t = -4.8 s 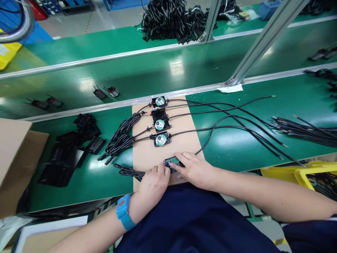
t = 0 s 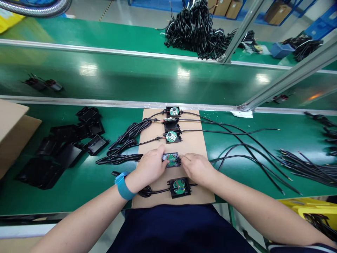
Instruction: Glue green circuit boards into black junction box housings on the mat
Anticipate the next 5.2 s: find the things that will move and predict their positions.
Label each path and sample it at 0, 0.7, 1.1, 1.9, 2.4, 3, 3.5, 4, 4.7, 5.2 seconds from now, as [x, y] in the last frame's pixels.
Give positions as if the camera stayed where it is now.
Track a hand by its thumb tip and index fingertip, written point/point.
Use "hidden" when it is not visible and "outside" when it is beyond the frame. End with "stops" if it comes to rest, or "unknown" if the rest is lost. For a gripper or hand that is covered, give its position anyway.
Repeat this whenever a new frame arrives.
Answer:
black junction box with green circuit board and cables: [171, 160] [172, 160] [168, 160] [171, 161] [169, 162] [169, 164] [171, 170] stops
black junction box with green circuit board and cables: [172, 136] [172, 136] [172, 136] [172, 136] [172, 136] [172, 136] [172, 136] [174, 139] [173, 141] [173, 144]
left hand: [166, 160]/[164, 155] [166, 160]/[165, 153] [166, 161]/[164, 155] [160, 164]/[161, 166] [154, 168]/[159, 167] [154, 170]/[159, 170] [162, 145]/[163, 134] [165, 137]/[164, 138] [170, 140]/[166, 136] [171, 142]/[166, 140]
right hand: [184, 162]/[180, 160] [179, 168]/[175, 159] [173, 168]/[175, 164] [177, 168]/[166, 159] [175, 171]/[166, 160] [174, 170]/[170, 163] [185, 139]/[182, 137] [187, 148]/[186, 151] [184, 146]/[184, 151] [187, 149]/[184, 151]

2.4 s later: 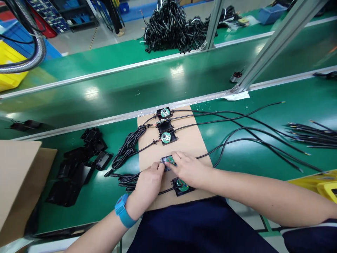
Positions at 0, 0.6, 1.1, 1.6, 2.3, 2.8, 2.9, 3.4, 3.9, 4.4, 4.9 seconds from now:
black junction box with green circuit board and cables: [169, 162] [169, 164] [172, 170] stops
black junction box with green circuit board and cables: [167, 137] [167, 137] [167, 138] [168, 140] [169, 142] [170, 144] stops
left hand: [156, 171]/[161, 169] [156, 173]/[161, 172] [159, 148]/[157, 137] [157, 140]/[157, 141] [166, 141]/[161, 138] [168, 143]/[162, 143] [167, 144]/[162, 143] [167, 144]/[163, 142] [167, 144]/[163, 142] [167, 144]/[164, 142] [160, 146]/[159, 143]
right hand: [175, 170]/[165, 162] [174, 169]/[171, 163] [179, 137]/[175, 136] [181, 146]/[182, 148] [178, 145]/[180, 149] [183, 147]/[181, 149] [181, 145]/[181, 148] [177, 140]/[180, 145] [180, 141]/[182, 145] [175, 148]/[171, 145] [174, 151]/[173, 149]

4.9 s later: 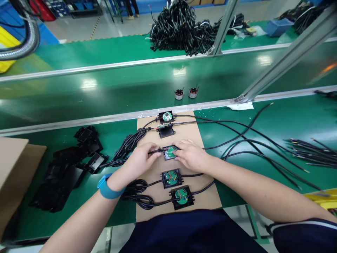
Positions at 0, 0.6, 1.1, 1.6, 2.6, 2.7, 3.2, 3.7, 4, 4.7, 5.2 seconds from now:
black junction box with green circuit board and cables: [170, 152] [171, 152] [170, 151] [173, 160] stops
black junction box with green circuit board and cables: [166, 130] [166, 130] [166, 130] [166, 130] [166, 133] [166, 133] [168, 141] [168, 140] [170, 141] [169, 141] [166, 141]
left hand: [161, 152]/[160, 149] [161, 153]/[161, 159] [160, 154]/[160, 158] [156, 138]/[157, 132] [163, 130]/[161, 129] [163, 131]/[161, 130] [166, 138]/[161, 138] [165, 138]/[162, 138] [166, 138]/[162, 138] [165, 138]/[163, 137] [154, 139]/[154, 140]
right hand: [175, 158]/[174, 156] [175, 157]/[167, 150] [174, 157]/[168, 154] [178, 138]/[172, 133] [175, 135]/[177, 140] [174, 135]/[177, 139] [176, 143]/[178, 148] [177, 138]/[178, 140] [179, 142]/[179, 144] [171, 148]/[170, 144] [169, 147]/[171, 145]

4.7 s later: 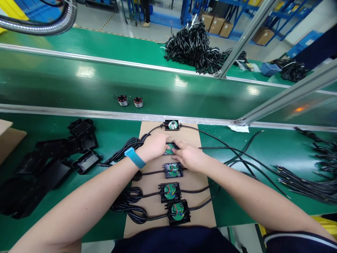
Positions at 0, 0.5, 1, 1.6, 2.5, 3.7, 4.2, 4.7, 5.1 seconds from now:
black junction box with green circuit board and cables: [170, 149] [169, 149] [168, 149] [168, 149] [168, 152] [168, 154] [168, 156] [170, 149] [170, 149]
empty black plastic housing: hidden hidden hidden hidden outside hidden [123, 114] [113, 129] [113, 129]
left hand: [168, 146]/[166, 144] [158, 146]/[157, 146] [162, 147]/[159, 153] [155, 147]/[161, 148] [159, 157]/[159, 157] unknown
right hand: [173, 157]/[172, 153] [172, 155]/[173, 154] [173, 155]/[168, 145] [172, 154]/[164, 146] [171, 159]/[167, 155] [172, 162]/[163, 154] [172, 162]/[164, 154] [187, 129]/[184, 126] [186, 125]/[184, 126]

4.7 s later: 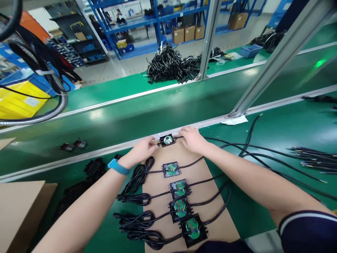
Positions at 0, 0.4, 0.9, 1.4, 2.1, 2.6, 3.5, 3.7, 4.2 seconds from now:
black junction box with green circuit board and cables: [167, 140] [168, 141] [168, 141] [169, 142] [170, 149] [173, 150] stops
left hand: [155, 147]/[155, 142] [159, 147]/[158, 142] [163, 139]/[160, 139] [167, 142]/[164, 141] [169, 148]/[166, 147] stops
right hand: [181, 141]/[178, 138] [179, 137]/[178, 138] [179, 139]/[177, 142] [179, 142]/[178, 144] [178, 153]/[176, 153] [179, 148]/[180, 150] [180, 150]/[183, 153] [175, 148]/[181, 149] [172, 151]/[179, 147]

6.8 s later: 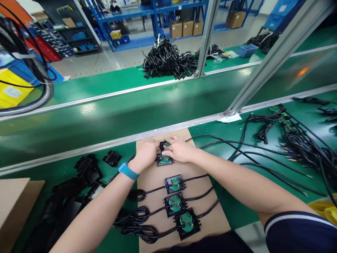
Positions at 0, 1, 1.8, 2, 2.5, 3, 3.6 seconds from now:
left hand: [158, 148]/[158, 152] [166, 154]/[167, 148] [166, 154]/[167, 147] [165, 154]/[166, 148] [155, 159]/[152, 146] [138, 170]/[135, 160] [161, 192]/[160, 183]
right hand: [163, 154]/[164, 150] [170, 149]/[171, 151] [170, 150]/[169, 152] [171, 151]/[168, 151] [170, 153]/[169, 148] [198, 140]/[195, 134] [199, 176]/[199, 176]

